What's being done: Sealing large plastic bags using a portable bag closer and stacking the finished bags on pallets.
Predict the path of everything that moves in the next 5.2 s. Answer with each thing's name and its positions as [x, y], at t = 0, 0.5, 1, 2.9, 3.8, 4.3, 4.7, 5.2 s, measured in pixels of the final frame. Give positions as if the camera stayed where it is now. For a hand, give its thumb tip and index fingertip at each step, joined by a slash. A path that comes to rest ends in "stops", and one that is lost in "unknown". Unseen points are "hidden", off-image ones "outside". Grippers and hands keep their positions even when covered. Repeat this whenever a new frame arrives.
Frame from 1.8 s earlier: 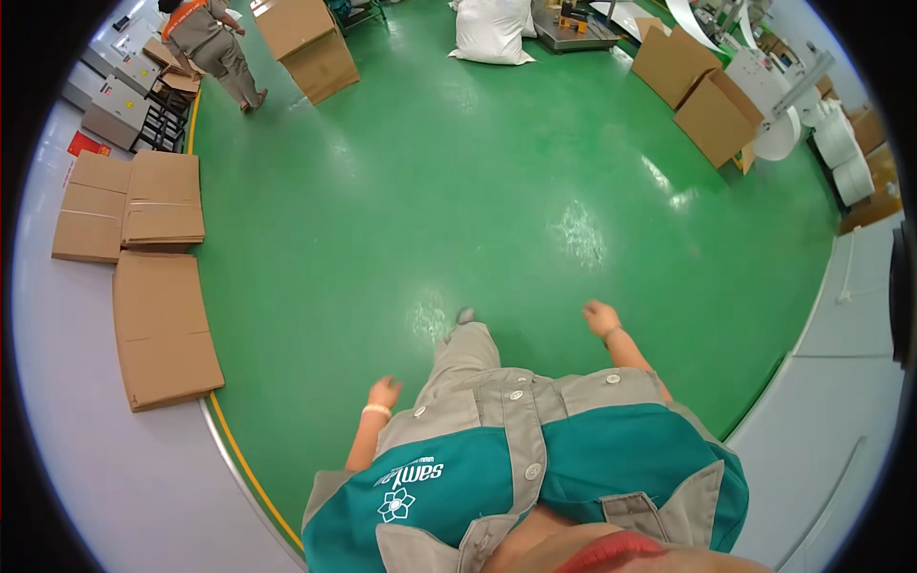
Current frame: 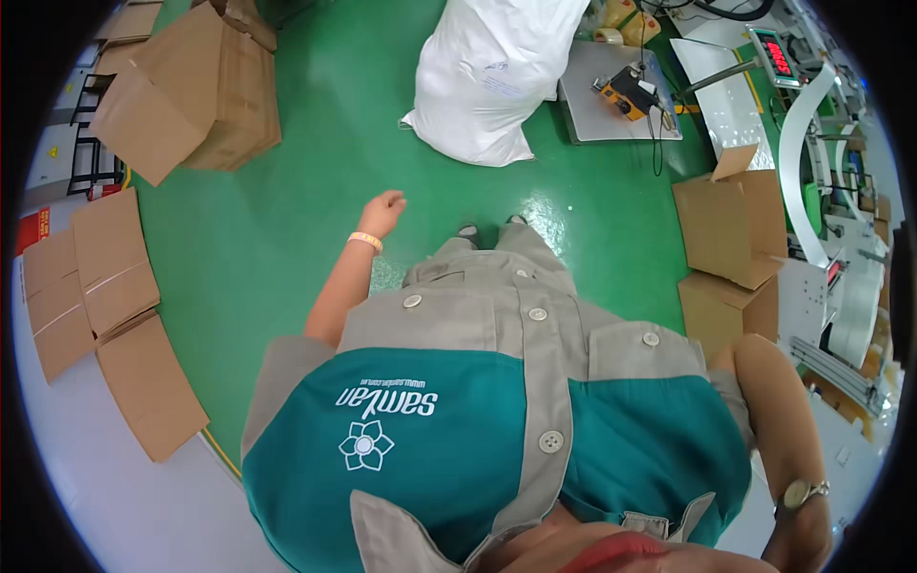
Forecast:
white woven sack with green Vinachem print: [487, 74] [487, 74] [487, 74] [522, 173] [529, 147] [564, 154] [552, 149] [532, 177]
left hand: [403, 201]/[399, 194] [394, 240]/[388, 236] [376, 186]/[377, 196] [548, 234]/[562, 228] [561, 184]/[557, 188] [618, 192]/[615, 193] [581, 179]/[583, 183] [560, 167]/[540, 153]

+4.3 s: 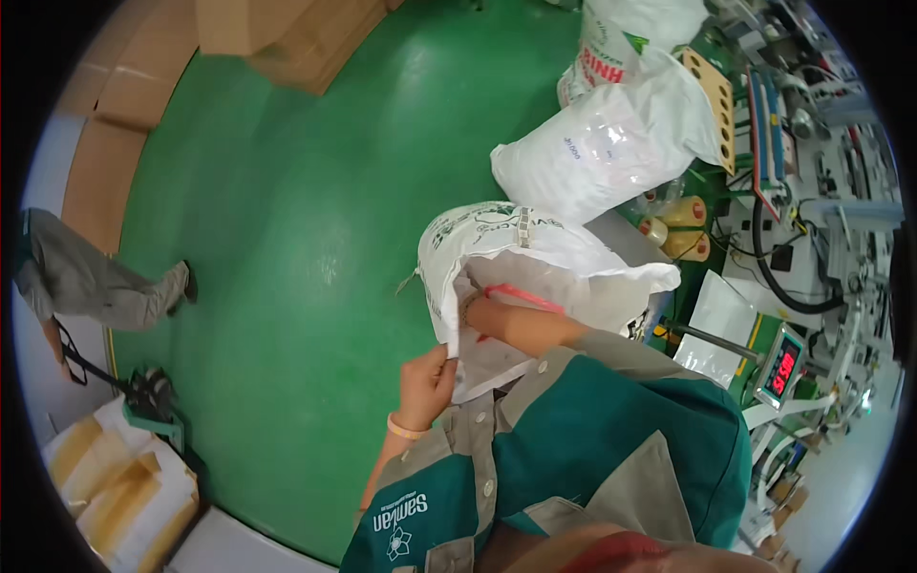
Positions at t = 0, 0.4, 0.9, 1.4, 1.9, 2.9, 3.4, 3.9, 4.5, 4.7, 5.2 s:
white woven sack with green Vinachem print: [523, 272] [526, 261] [518, 279] [480, 295] [508, 251] [486, 249] [494, 298] [468, 304] [426, 312] [407, 317] [405, 310]
black and yellow portable bag closer: [638, 328] [638, 328] [638, 328] [638, 328] [638, 328] [649, 278] [704, 364] [723, 356] [682, 333] [654, 349] [631, 379]
left hand: [454, 362]/[453, 359] [430, 326]/[431, 329] [402, 306]/[392, 282] [541, 310]/[540, 268] [566, 269]/[559, 233] [545, 251]/[538, 220] [627, 344]/[631, 308] [611, 309]/[613, 290] [593, 305]/[586, 301] [575, 307]/[570, 302] [518, 311]/[521, 269]
right hand: [451, 316]/[442, 302] [495, 296]/[481, 266] [644, 310]/[647, 293] [667, 290]/[662, 282] [695, 266]/[693, 264] [643, 285]/[643, 288] [685, 352]/[688, 350] [693, 315]/[694, 310] [652, 288]/[653, 281] [632, 291]/[635, 283] [618, 296]/[626, 288]

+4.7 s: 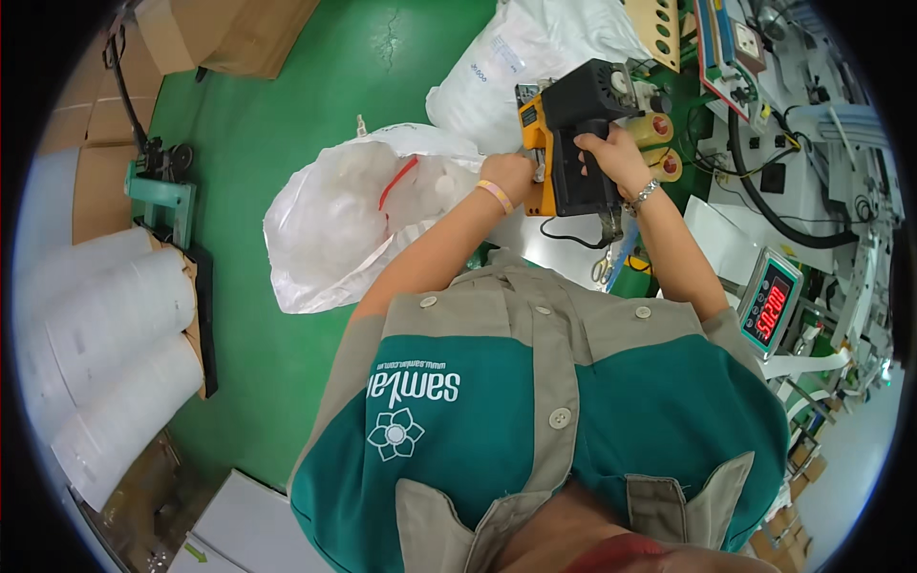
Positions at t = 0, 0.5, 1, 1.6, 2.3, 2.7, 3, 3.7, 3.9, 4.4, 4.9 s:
white woven sack with green Vinachem print: [372, 212] [358, 200] [419, 208] [437, 192] [434, 187] [438, 184] [437, 182] [445, 179] [443, 176] [435, 177] [419, 157]
black and yellow portable bag closer: [576, 139] [588, 145] [628, 174] [638, 178] [626, 174] [619, 173] [609, 170] [606, 176] [610, 180] [624, 196] [629, 204]
left hand: [531, 179]/[527, 176] [463, 171]/[462, 132] [386, 241]/[399, 211] [490, 223]/[485, 215] [479, 196]/[478, 195] [497, 192]/[495, 190] [503, 194]/[500, 195] [495, 214]/[487, 197] [455, 209]/[472, 190] [431, 225]/[442, 206] [429, 198]/[433, 197]
right hand: [576, 139]/[583, 137] [554, 135]/[567, 134] [587, 165]/[596, 164] [612, 159]/[621, 160] [605, 158]/[614, 158] [597, 157]/[610, 161] [580, 153]/[597, 154] [581, 165]/[594, 165] stops

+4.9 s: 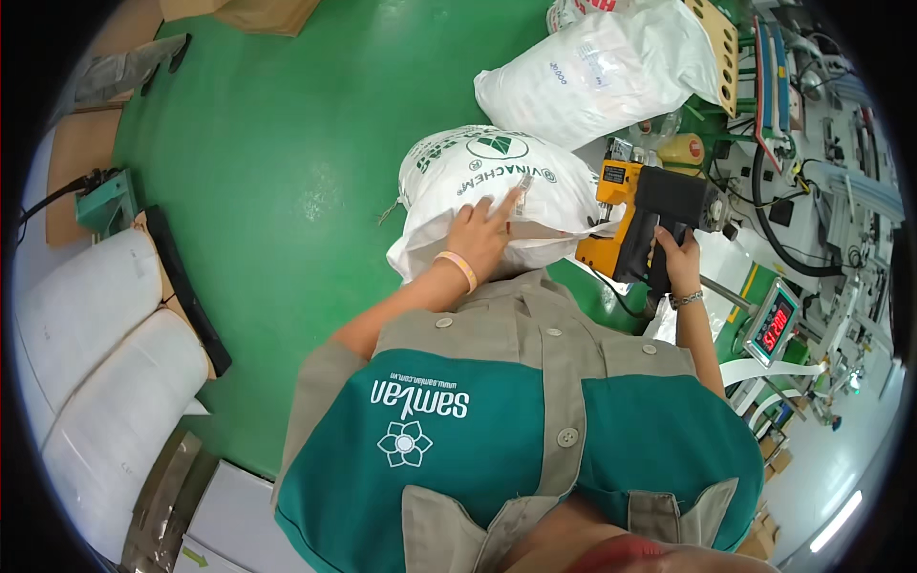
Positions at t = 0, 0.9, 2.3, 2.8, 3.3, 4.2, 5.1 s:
white woven sack with green Vinachem print: [490, 189] [517, 193] [536, 202] [517, 194] [512, 192] [510, 179] [534, 216]
black and yellow portable bag closer: [648, 222] [645, 214] [665, 199] [650, 203] [636, 204] [629, 196] [637, 227]
left hand: [501, 240]/[503, 237] [536, 237]/[537, 233] [650, 290]/[665, 228] [600, 256]/[615, 207] [558, 226]/[554, 228] [572, 234]/[565, 216] [540, 251]/[545, 237]
right hand: [659, 228]/[664, 226] [647, 218]/[655, 217] [662, 207]/[667, 206] [653, 209]/[661, 205] [640, 211]/[648, 206] [636, 199]/[642, 198] [641, 227]/[646, 224]

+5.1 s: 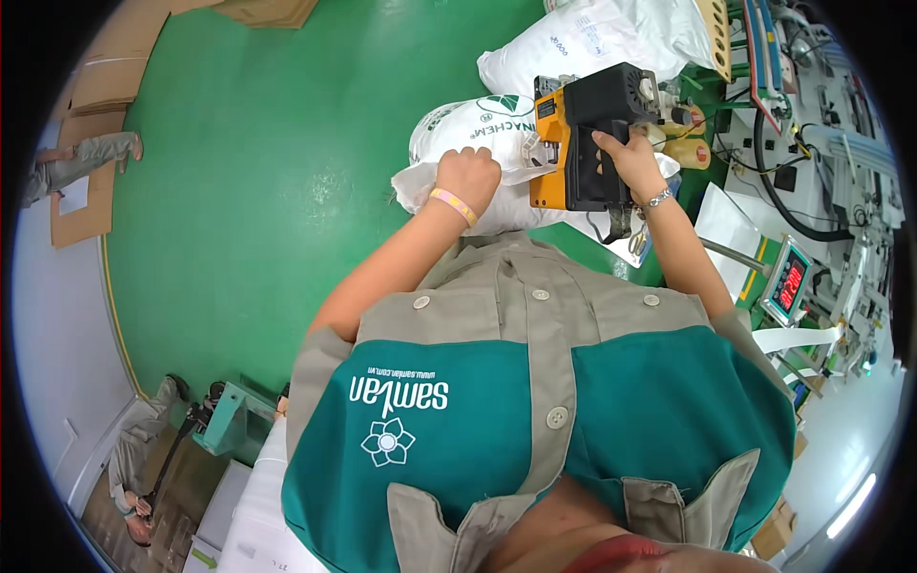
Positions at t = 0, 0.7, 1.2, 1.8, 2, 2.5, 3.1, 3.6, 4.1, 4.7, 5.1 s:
white woven sack with green Vinachem print: [480, 150] [490, 135] [483, 131] [473, 122] [471, 121] [473, 139] [432, 156] [556, 108] stops
black and yellow portable bag closer: [590, 138] [585, 120] [569, 116] [557, 116] [552, 116] [543, 114] [497, 132] [436, 134] [451, 168] [326, 231] [321, 237]
yellow-handled scissors: [638, 241] [638, 241] [638, 241] [638, 241] [638, 241] [638, 241] [638, 241] [638, 241] [638, 241] [638, 241] [665, 203]
left hand: [481, 177]/[484, 162] [479, 156]/[478, 157] [479, 159]/[481, 160] [489, 154]/[489, 154] [488, 158]/[484, 154] [456, 120]/[452, 118] [366, 164]/[377, 161] [411, 227]/[408, 196] [329, 211]/[348, 180] [212, 274]/[220, 277] [187, 287]/[200, 298]
right hand: [592, 135]/[603, 136] [584, 118]/[597, 119] [570, 116]/[583, 113] [564, 118]/[572, 112] [559, 119]/[567, 113] [551, 116]/[560, 111] [507, 147]/[514, 129] [426, 216]/[428, 161] [391, 258]/[390, 204] [625, 241]/[622, 244] [611, 240]/[619, 252]

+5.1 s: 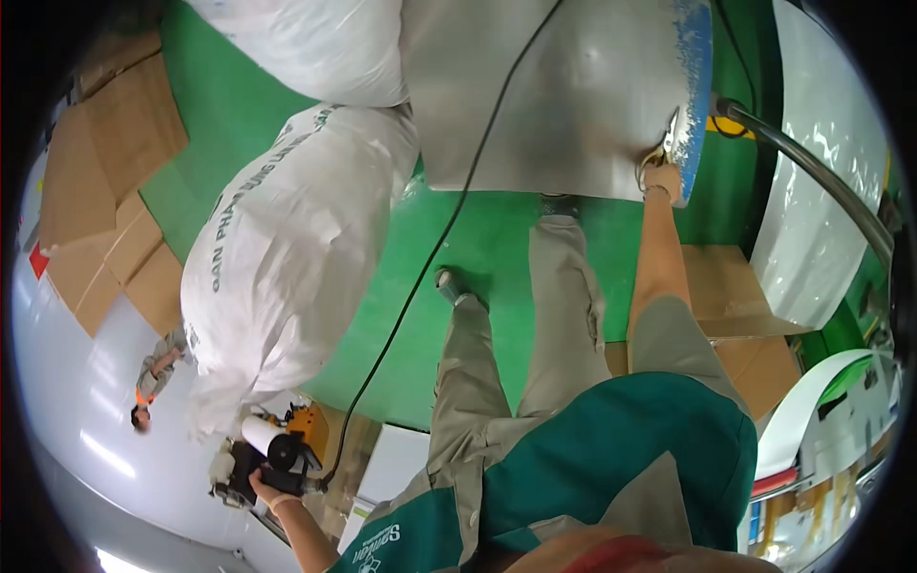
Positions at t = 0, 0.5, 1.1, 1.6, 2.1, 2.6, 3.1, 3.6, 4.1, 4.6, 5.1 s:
white woven sack with green Vinachem print: [294, 258] [294, 258] [294, 258] [294, 258] [294, 258] [294, 258] [294, 258] [360, 392] [476, 204] [487, 162] [424, 279]
black and yellow portable bag closer: [269, 454] [274, 453] [264, 476] [267, 472] [272, 503] [433, 328] [429, 271] [519, 208] hidden hidden hidden
yellow-handled scissors: [662, 155] [425, 414] [288, 417] [285, 404] [446, 371] [643, 253] [610, 220] [597, 299] [597, 299] hidden hidden
left hand: [255, 465]/[263, 461] [299, 436]/[299, 425] [327, 445]/[319, 429] [335, 444]/[325, 425] [355, 478]/[345, 457] [470, 321]/[469, 307] [463, 268]/[461, 263] [570, 312]/[546, 291] [444, 249]/[438, 238] [467, 230]/[459, 215] [490, 332]/[478, 324]
right hand: [650, 159]/[670, 170] [538, 330]/[537, 321] [343, 362]/[383, 347] [333, 357]/[376, 337] [501, 324]/[517, 299] [640, 242]/[653, 242] [622, 245]/[643, 217] [575, 321]/[550, 247] [589, 29]/[569, 40] [508, 25]/[524, 18] [324, 196]/[338, 185]

